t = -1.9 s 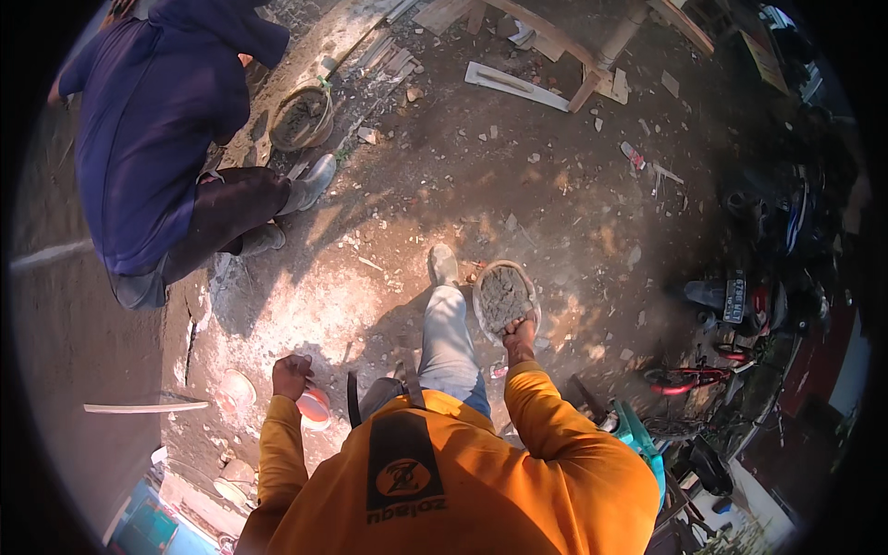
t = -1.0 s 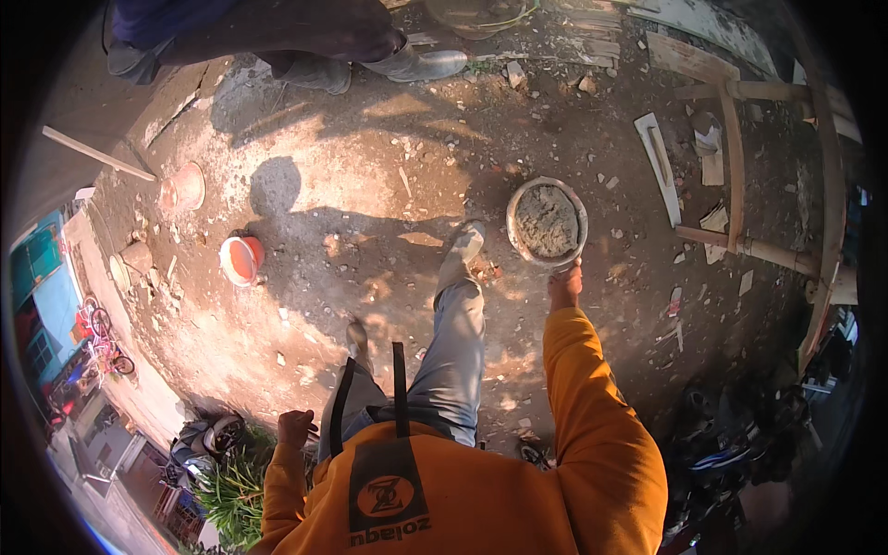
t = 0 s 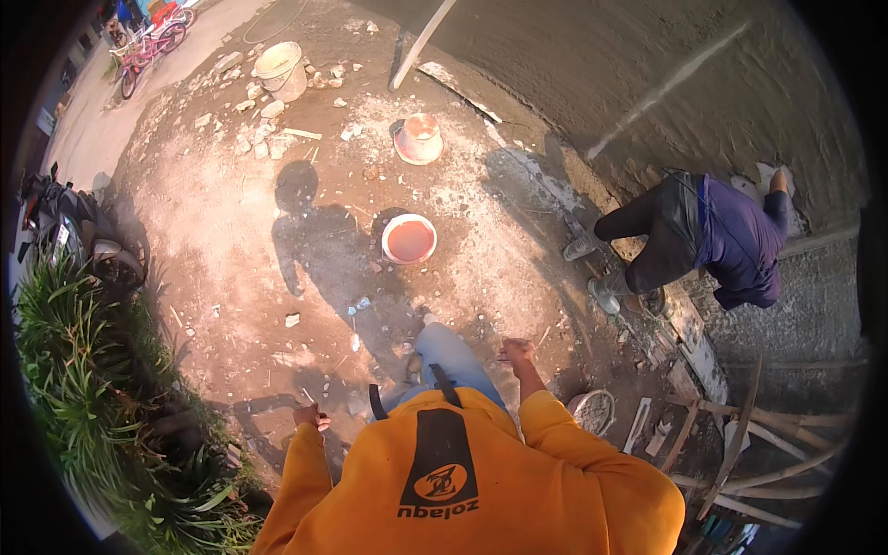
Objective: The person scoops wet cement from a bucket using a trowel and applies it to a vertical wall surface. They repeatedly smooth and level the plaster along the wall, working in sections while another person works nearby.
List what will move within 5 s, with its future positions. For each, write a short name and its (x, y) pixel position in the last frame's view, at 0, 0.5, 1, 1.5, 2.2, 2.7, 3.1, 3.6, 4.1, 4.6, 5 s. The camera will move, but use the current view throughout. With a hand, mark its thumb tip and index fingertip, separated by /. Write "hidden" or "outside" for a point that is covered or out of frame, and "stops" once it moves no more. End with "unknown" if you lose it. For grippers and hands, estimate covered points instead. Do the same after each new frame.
yellow-handled pointed trowel: hidden hidden hidden hidden hidden hidden (295, 57) (347, 78) (302, 213) (359, 193) (344, 202)
left hand: (314, 402)/(319, 408) (307, 352)/(309, 358) (262, 293)/(268, 301) (202, 192)/(205, 197) (266, 135)/(269, 139) (273, 108)/(277, 111) (243, 171)/(245, 179) (204, 149)/(202, 152) (258, 96)/(255, 101) (335, 76)/(331, 79) (328, 79)/(324, 80)
right hand: (501, 338)/(502, 343) (450, 280)/(454, 285) (317, 134)/(318, 135) (345, 130)/(348, 136) (290, 74)/(290, 75) (305, 87)/(307, 88) (302, 55)/(305, 56) (332, 91)/(333, 94) (284, 206)/(282, 212) (336, 186)/(330, 190) (323, 189)/(319, 194)

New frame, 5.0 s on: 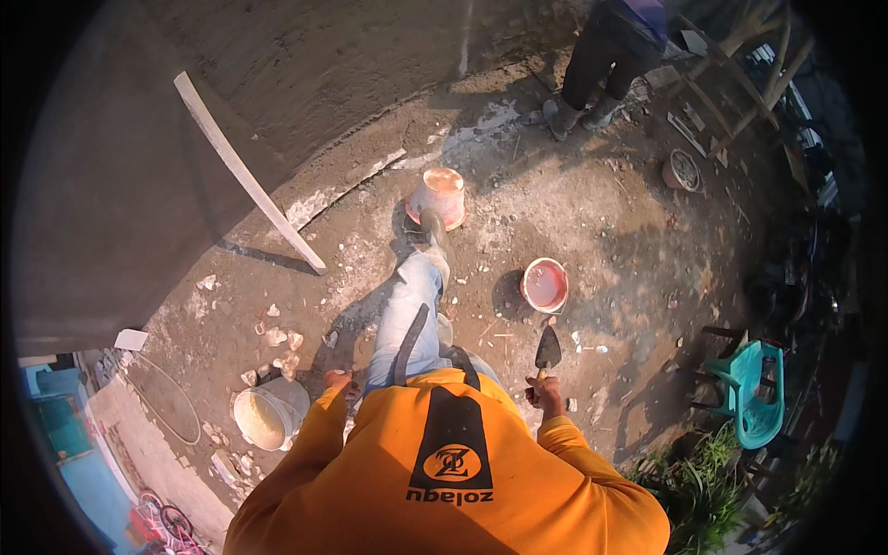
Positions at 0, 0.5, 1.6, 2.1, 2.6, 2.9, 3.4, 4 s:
yellow-handled pointed trowel: (547, 355) (534, 337) (491, 286) (501, 234) (508, 217) (507, 193) (527, 146) (549, 142)
faded red bucket with wire handle: (438, 198) (438, 198) (438, 198) (438, 198) (438, 198) (438, 198) (438, 198) (493, 126)
left hand: (349, 369)/(349, 376) (353, 330)/(347, 335) (312, 243)/(313, 253) (319, 267)/(318, 275) (356, 259)/(338, 263) (356, 239)/(341, 249) (366, 210)/(350, 217) (368, 211)/(353, 216)
right hand: (526, 377)/(531, 382) (514, 357)/(520, 363) (468, 308)/(473, 317) (480, 263)/(488, 267) (485, 242)/(489, 246) (487, 208)/(489, 212) (502, 154)/(510, 154) (527, 157)/(528, 159)

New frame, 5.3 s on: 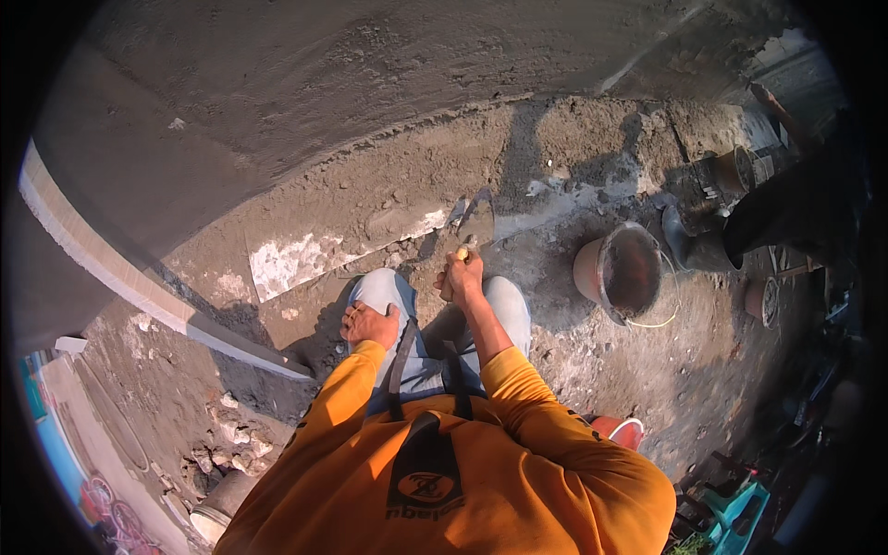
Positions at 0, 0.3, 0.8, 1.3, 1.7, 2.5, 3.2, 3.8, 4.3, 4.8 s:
yellow-handled pointed trowel: (473, 229) (473, 226) (432, 170) (505, 174) (638, 267) (472, 226) (520, 156) (503, 177) (479, 159) (471, 136)
right hand: (451, 250)/(455, 254) (444, 232)/(443, 241) (422, 179)/(426, 180) (480, 201)/(486, 203) (603, 287)/(608, 296) (438, 236)/(445, 242) (487, 172)/(492, 178) (470, 199)/(477, 203) (456, 146)/(456, 145) (464, 142)/(465, 144)

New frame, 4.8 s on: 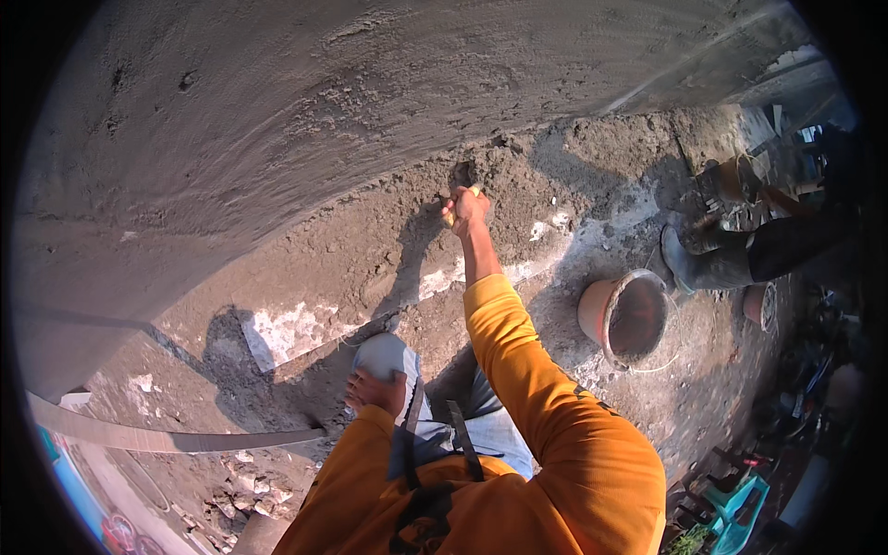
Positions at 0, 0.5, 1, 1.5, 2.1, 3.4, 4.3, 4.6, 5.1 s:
yellow-handled pointed trowel: (465, 180) (619, 288) (569, 271) (390, 217) (428, 235) (521, 262) (508, 190) (447, 222) (447, 187)
right hand: (456, 187)/(459, 190) (585, 310)/(590, 315) (537, 303)/(543, 305) (366, 224)/(366, 225) (395, 258)/(402, 259) (507, 309)/(515, 306) (483, 228)/(491, 231) (433, 260)/(436, 265) (435, 181)/(434, 193)

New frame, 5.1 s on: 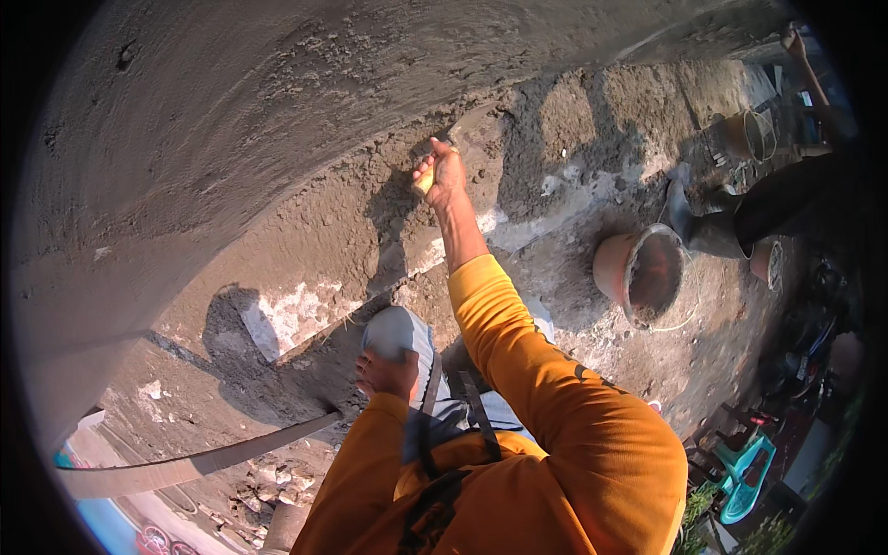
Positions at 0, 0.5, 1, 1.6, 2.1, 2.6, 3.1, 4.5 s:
yellow-handled pointed trowel: (448, 143) (431, 135) (420, 143) (503, 168) (476, 223) (383, 197) (445, 200) (363, 304)
right hand: (434, 137)/(434, 151) (411, 141)/(411, 145) (400, 162)/(404, 167) (487, 214)/(505, 210) (449, 265)/(465, 265) (354, 212)/(365, 212) (419, 235)/(429, 233) (408, 314)/(428, 297)

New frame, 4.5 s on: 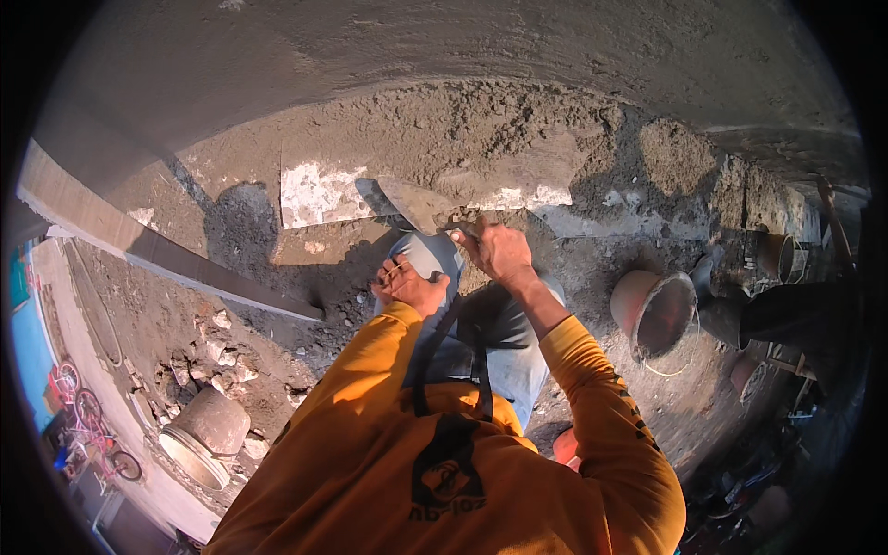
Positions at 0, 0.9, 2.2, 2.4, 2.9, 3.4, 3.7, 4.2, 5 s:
yellow-handled pointed trowel: (420, 208) (460, 164) (458, 138) (344, 175) (357, 151) (316, 153) (351, 130) (381, 129) (366, 127)
left hand: (441, 278)/(397, 260) (442, 278)/(397, 258) (440, 279)/(402, 261) (425, 276)/(399, 265) (415, 280)/(402, 270) (423, 279)/(401, 268) (420, 281)/(400, 271) (441, 281)/(398, 264) (443, 280)/(401, 261)
right hand: (460, 236)/(481, 232) (482, 183)/(503, 208) (465, 162)/(457, 198) (360, 196)/(375, 225) (360, 172)/(371, 197) (321, 163)/(327, 182) (359, 134)/(355, 144) (387, 157)/(388, 174) (387, 137)/(407, 145)

